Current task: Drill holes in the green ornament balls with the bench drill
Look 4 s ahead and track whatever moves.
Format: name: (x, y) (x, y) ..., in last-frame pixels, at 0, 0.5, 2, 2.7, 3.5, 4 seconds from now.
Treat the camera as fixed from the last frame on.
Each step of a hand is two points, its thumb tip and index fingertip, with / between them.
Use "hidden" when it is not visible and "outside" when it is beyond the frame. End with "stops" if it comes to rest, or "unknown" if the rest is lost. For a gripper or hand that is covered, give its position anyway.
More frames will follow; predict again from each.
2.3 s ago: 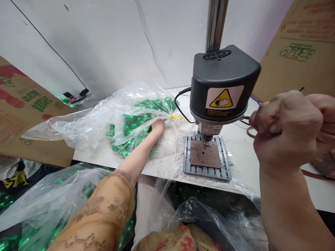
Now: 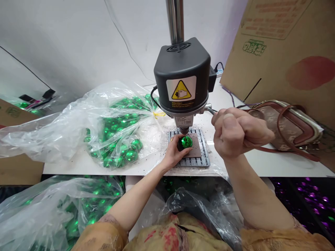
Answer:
shiny green ornament ball: hidden hidden hidden hidden (164, 137) (176, 137)
metal drill feed lever: (213, 112) (213, 115) (210, 107) (207, 104) (209, 107) (211, 108)
left hand: (192, 148)/(186, 137) (191, 148)/(185, 137) (175, 188)/(183, 190) (150, 116)/(150, 111) (163, 134)/(161, 129) (177, 137)/(171, 132)
right hand: (220, 119)/(235, 138) (215, 131)/(230, 146) (229, 59)/(230, 99) (226, 60)/(229, 97) (229, 64)/(229, 102) (231, 62)/(233, 102)

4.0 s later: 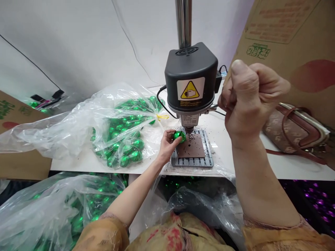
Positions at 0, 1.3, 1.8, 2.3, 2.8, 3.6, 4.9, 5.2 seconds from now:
shiny green ornament ball: (180, 137) (190, 142) (190, 142) (190, 142) (190, 142) hidden hidden hidden
left hand: (181, 137)/(175, 131) (195, 148)/(189, 136) (195, 148)/(189, 136) (195, 149)/(188, 137) (196, 148)/(189, 136) (169, 140)/(164, 133) (188, 144)/(183, 133) (195, 149)/(189, 136)
right hand: (237, 64)/(238, 101) (237, 64)/(242, 99) (233, 108)/(240, 132) (224, 122)/(238, 140) (226, 114)/(235, 137) (231, 78)/(235, 110) (234, 79)/(241, 112) (234, 80)/(240, 110)

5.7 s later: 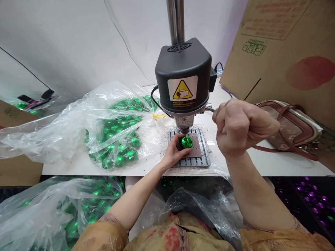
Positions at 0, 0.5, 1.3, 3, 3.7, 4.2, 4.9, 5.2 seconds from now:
shiny green ornament ball: hidden hidden hidden hidden (153, 131) (177, 138) (185, 140) (186, 143)
left hand: (192, 149)/(185, 137) (192, 149)/(185, 137) (192, 149)/(185, 136) (177, 176)/(177, 177) (157, 128)/(157, 125) (181, 142)/(176, 130) (188, 145)/(184, 134) (191, 149)/(184, 136)
right hand: (229, 106)/(235, 132) (219, 123)/(235, 141) (224, 103)/(231, 128) (226, 63)/(229, 98) (228, 63)/(230, 99) (231, 63)/(230, 101) (230, 65)/(232, 103) (229, 69)/(234, 105)

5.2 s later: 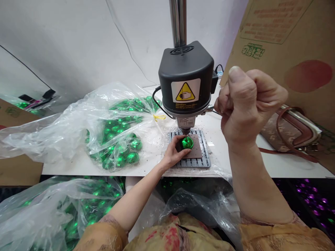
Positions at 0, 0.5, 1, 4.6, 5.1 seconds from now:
metal drill feed lever: (214, 108) (213, 112) (213, 114) (205, 117) (208, 113)
clear plastic bag of green balls: (99, 130) (99, 130) (99, 130) (97, 117) hidden
left hand: (192, 149)/(185, 137) (192, 149)/(185, 138) (192, 148)/(185, 138) (7, 74)/(6, 73) unknown
right hand: (231, 72)/(236, 107) (227, 115)/(241, 138) (220, 127)/(233, 143) (223, 88)/(231, 115) (223, 85)/(230, 115)

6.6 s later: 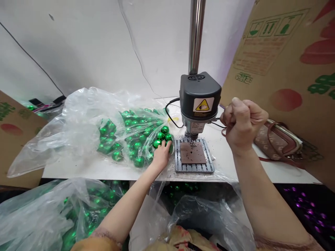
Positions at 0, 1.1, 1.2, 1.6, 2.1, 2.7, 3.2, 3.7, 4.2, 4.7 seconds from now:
shiny green ornament ball: hidden (187, 147) (186, 148) (191, 148) (193, 148) (193, 149) (193, 148) (193, 149) (194, 209) hidden
left hand: (167, 152)/(171, 141) (190, 149)/(186, 141) (188, 148)/(185, 141) (195, 152)/(191, 141) (197, 153)/(194, 142) (197, 154)/(194, 143) (197, 154)/(194, 143) (197, 153)/(193, 142) (193, 216)/(199, 205) (171, 155)/(176, 153)
right hand: (234, 100)/(234, 122) (235, 100)/(235, 123) (235, 98)/(234, 121) (231, 80)/(233, 103) (232, 93)/(234, 116) (232, 121)/(237, 140) (227, 130)/(237, 144) (231, 100)/(236, 122) (234, 92)/(239, 113) (234, 94)/(236, 115)

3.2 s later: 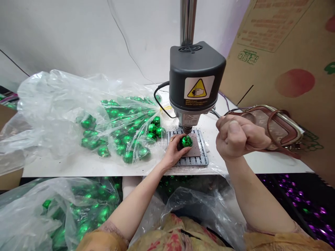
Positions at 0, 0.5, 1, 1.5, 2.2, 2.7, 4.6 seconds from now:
shiny green ornament ball: (186, 142) (186, 142) (187, 201) hidden hidden hidden hidden
shiny green ornament ball: hidden hidden hidden hidden (172, 134) (182, 139) (186, 142)
metal drill feed lever: (216, 114) (219, 108) (219, 108) (220, 107) (221, 107) (221, 107) (218, 109)
left hand: (190, 147)/(187, 135) (191, 147)/(186, 135) (186, 207)/(192, 196) (162, 149)/(168, 148) (172, 134)/(168, 125) (184, 142)/(181, 132) (190, 147)/(184, 136)
right hand: (228, 124)/(238, 140) (237, 82)/(241, 113) (245, 67)/(247, 101) (245, 70)/(243, 104) (244, 70)/(241, 105) (245, 69)/(241, 103) (233, 104)/(234, 130)

